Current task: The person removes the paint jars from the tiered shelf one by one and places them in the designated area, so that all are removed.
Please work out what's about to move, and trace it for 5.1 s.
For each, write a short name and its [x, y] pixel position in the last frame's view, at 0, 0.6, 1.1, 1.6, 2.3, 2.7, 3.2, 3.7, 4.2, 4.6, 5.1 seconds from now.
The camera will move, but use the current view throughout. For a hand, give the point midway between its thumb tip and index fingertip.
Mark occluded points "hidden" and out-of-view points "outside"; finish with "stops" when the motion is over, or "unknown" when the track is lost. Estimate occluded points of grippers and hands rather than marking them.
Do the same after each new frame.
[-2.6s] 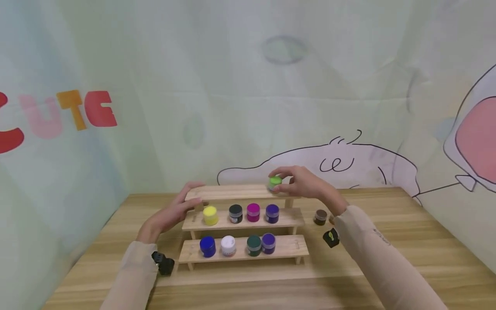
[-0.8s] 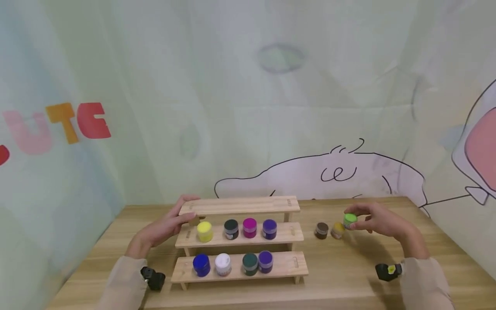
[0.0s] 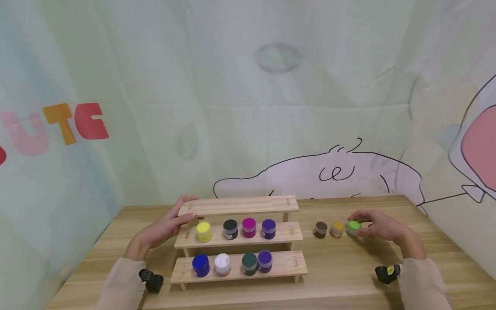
indigo paint jar: [268, 229] [268, 229] [268, 229] [268, 229] [268, 229] [268, 229] [268, 229] [267, 229] [270, 230] [282, 233] [302, 234]
right hand: [339, 226] [338, 220] [330, 205] [314, 203] [289, 212] [279, 218] [263, 223] [255, 229] [260, 229] [270, 231] [291, 235]

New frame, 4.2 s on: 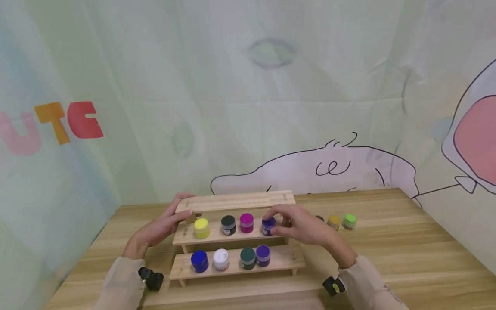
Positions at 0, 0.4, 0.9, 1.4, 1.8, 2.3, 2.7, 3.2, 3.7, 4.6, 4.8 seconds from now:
indigo paint jar: [268, 226] [280, 228] [299, 229] [319, 231] [320, 235] [318, 240] [317, 242] stops
right hand: [257, 224] [268, 226] [289, 229] [307, 231] [310, 235] [307, 239] [308, 241] [307, 242] [300, 230] [277, 222] [271, 224]

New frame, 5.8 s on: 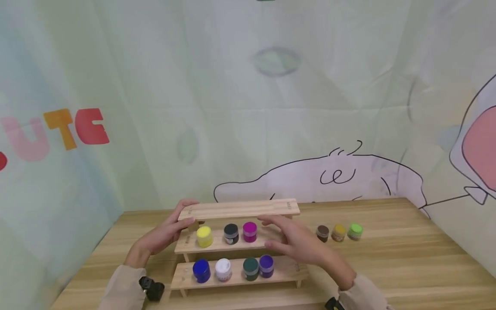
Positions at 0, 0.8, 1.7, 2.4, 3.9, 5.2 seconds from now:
magenta paint jar: [250, 232] [251, 231] [251, 232] [259, 230] [305, 240] [343, 248]
right hand: [251, 229] [247, 234] [244, 232] [249, 225] [295, 240] [333, 247]

